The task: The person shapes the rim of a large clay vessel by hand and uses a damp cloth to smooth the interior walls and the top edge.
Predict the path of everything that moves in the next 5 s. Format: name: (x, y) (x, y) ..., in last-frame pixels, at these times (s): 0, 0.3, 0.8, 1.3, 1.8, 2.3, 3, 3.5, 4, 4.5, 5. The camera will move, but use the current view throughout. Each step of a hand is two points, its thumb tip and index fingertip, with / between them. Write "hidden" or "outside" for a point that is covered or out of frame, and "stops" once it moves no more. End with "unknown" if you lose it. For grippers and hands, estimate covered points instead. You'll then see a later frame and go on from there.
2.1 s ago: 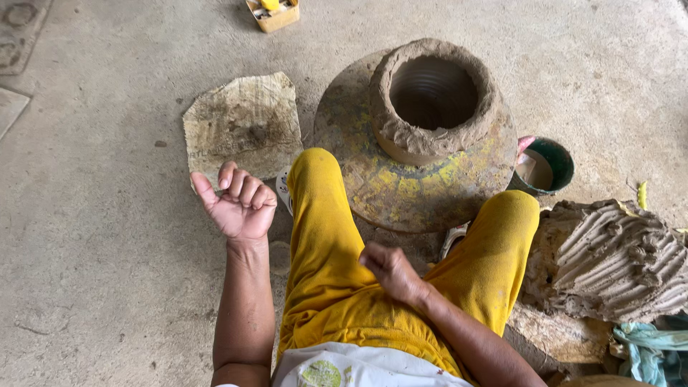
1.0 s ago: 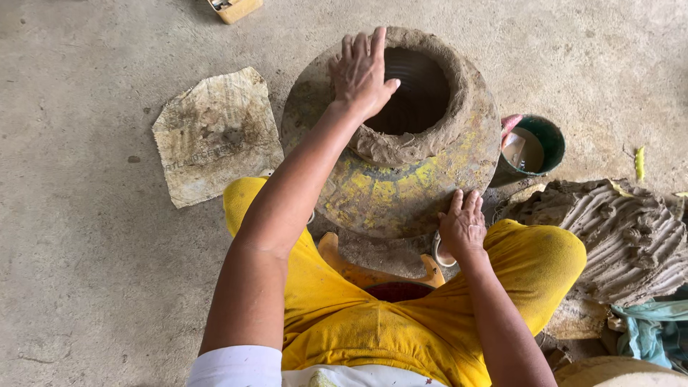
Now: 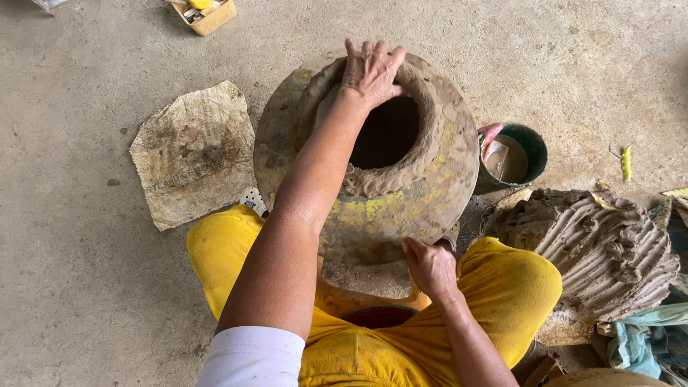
left hand: (404, 95)/(395, 46) (398, 81)/(408, 65) (400, 94)/(429, 44) (403, 103)/(425, 42) (406, 110)/(424, 41) (403, 106)/(427, 40) (398, 106)/(422, 44) (399, 110)/(419, 38) (401, 87)/(431, 30) (398, 86)/(436, 45) (394, 88)/(430, 48)
right hand: (407, 246)/(409, 247) (422, 232)/(417, 223) (408, 236)/(421, 237) (408, 228)/(419, 233) (414, 231)/(438, 206) (404, 238)/(420, 239) (408, 233)/(426, 220) (411, 232)/(429, 209) (407, 234)/(417, 221) (414, 231)/(434, 205) (415, 227)/(430, 208)

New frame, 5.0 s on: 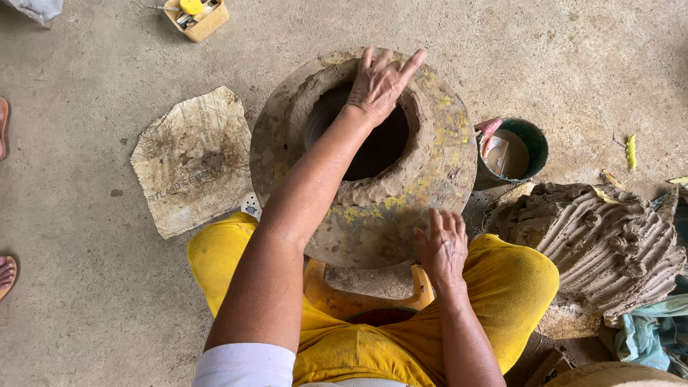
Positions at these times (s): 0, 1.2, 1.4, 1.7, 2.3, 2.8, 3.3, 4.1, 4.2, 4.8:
left hand: (391, 86)/(427, 45) (383, 81)/(419, 48) (382, 78)/(418, 42) (385, 97)/(405, 37) (383, 96)/(405, 30) (385, 75)/(429, 46) (383, 83)/(420, 43) (386, 78)/(415, 40) (385, 76)/(420, 38) (379, 79)/(413, 38)
right hand: (417, 229)/(433, 210) (419, 231)/(428, 219) (418, 228)/(437, 208) (407, 238)/(420, 224) (411, 233)/(427, 211) (414, 233)/(431, 211) (411, 235)/(421, 221) (414, 231)/(429, 212) (417, 229)/(434, 207) (409, 235)/(421, 220)

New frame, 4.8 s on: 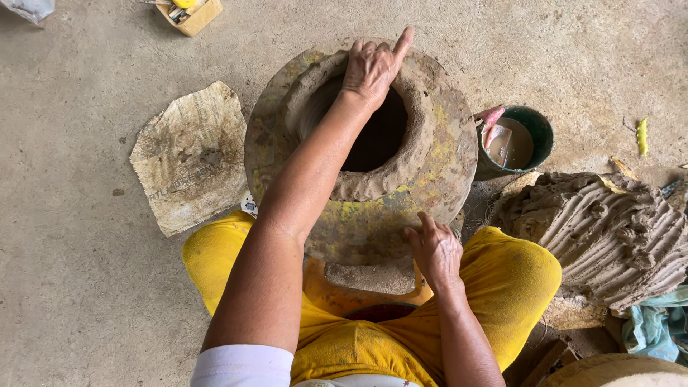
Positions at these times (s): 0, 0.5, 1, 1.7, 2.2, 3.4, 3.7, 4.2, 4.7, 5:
left hand: (375, 72)/(408, 28) (380, 85)/(395, 23) (364, 70)/(404, 21) (256, 153)/(237, 160) (261, 169)/(255, 173) (388, 283)/(389, 275) (387, 283)/(388, 274) (388, 284)/(388, 274) (371, 281)/(375, 273) (368, 286)/(370, 270)
right hand: (409, 232)/(421, 216) (404, 234)/(419, 218) (403, 236)/(409, 218) (442, 120)/(441, 109) (442, 123)/(442, 118) (434, 135)/(437, 129) (431, 141)/(433, 134) (427, 163)/(427, 158) outside (668, 317)/(679, 310)

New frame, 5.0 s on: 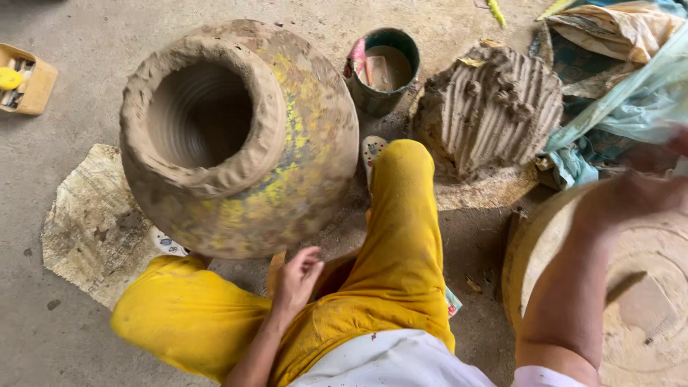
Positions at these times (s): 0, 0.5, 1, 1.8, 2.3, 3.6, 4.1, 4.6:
large clay vessel: (202, 115) (202, 115) (202, 115) (204, 156) (250, 138) (252, 135) (244, 134) (239, 134)
round yellow-flecked pottery wheel: (240, 141) (240, 141) (240, 141) (257, 172) (256, 168) (233, 166) (230, 166) (245, 160)
left hand: (319, 262)/(315, 248) (144, 318)/(124, 318) (138, 346)/(116, 353) (253, 267)/(257, 268) (344, 277)/(342, 268) (254, 254)/(237, 268) (241, 248)/(228, 260) (198, 222)/(186, 252)
right hand: (548, 158)/(552, 148) (398, 103)/(401, 103) (389, 121)/(373, 105) (230, 233)/(194, 209) (255, 99)/(222, 44) (267, 83)/(244, 34) (268, 85)/(247, 36) (261, 80)/(234, 34)

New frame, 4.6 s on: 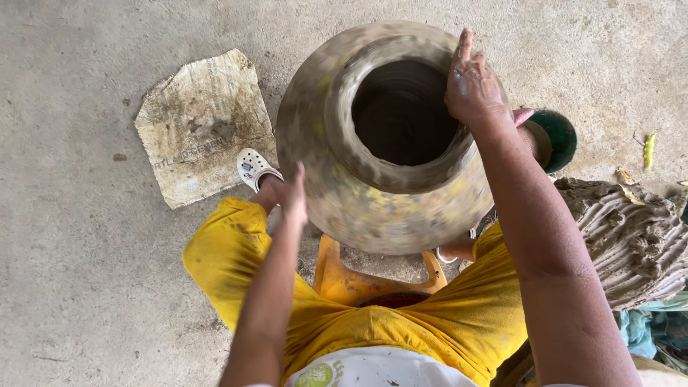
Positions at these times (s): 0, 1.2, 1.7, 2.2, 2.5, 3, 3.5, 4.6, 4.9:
left hand: (301, 162)/(269, 179) (406, 286)/(404, 271) (350, 218)/(342, 219) (326, 204)/(301, 211) (294, 161)/(265, 176) (283, 149)/(264, 150) (407, 284)/(403, 271) (408, 279)/(402, 264) (381, 277)/(390, 262)
right hand: (465, 81)/(476, 27) (468, 91)/(463, 25) (465, 89)/(458, 25) (464, 94)/(458, 31) (468, 93)/(457, 31) (467, 91)/(458, 31) (462, 98)/(484, 33) (455, 120)/(492, 56) (446, 113)/(514, 73)

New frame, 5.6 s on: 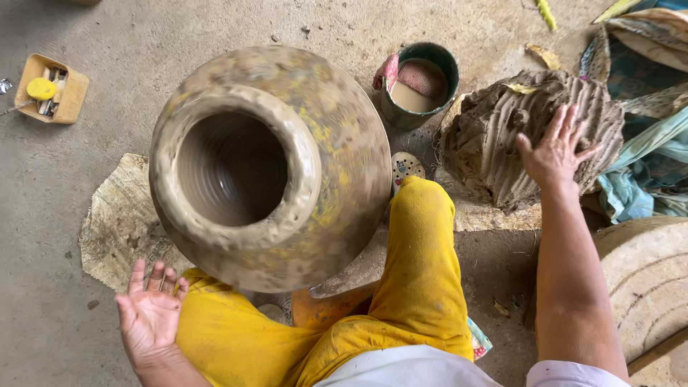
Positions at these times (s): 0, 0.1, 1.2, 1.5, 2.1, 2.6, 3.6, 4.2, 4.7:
damp pink cloth: (391, 72) (391, 72) (421, 41) (408, 82) (398, 105) (405, 123) (409, 105) (426, 55) (451, 34)
left hand: (117, 300)/(144, 266) (105, 308)/(133, 274) (69, 343)/(103, 317) (69, 342)/(103, 313) (61, 343)/(97, 321) (66, 336)/(99, 316) (63, 284)/(75, 280) (413, 56)/(426, 25) (456, 24)/(456, 28)
right hand: (539, 114)/(576, 91) (529, 105)/(555, 90) (405, 49)/(412, 29) (409, 83)/(400, 71) (398, 106)/(392, 104) (400, 123)/(398, 120) (407, 72)/(407, 83) (430, 64)/(438, 24) (422, 84)/(418, 83)

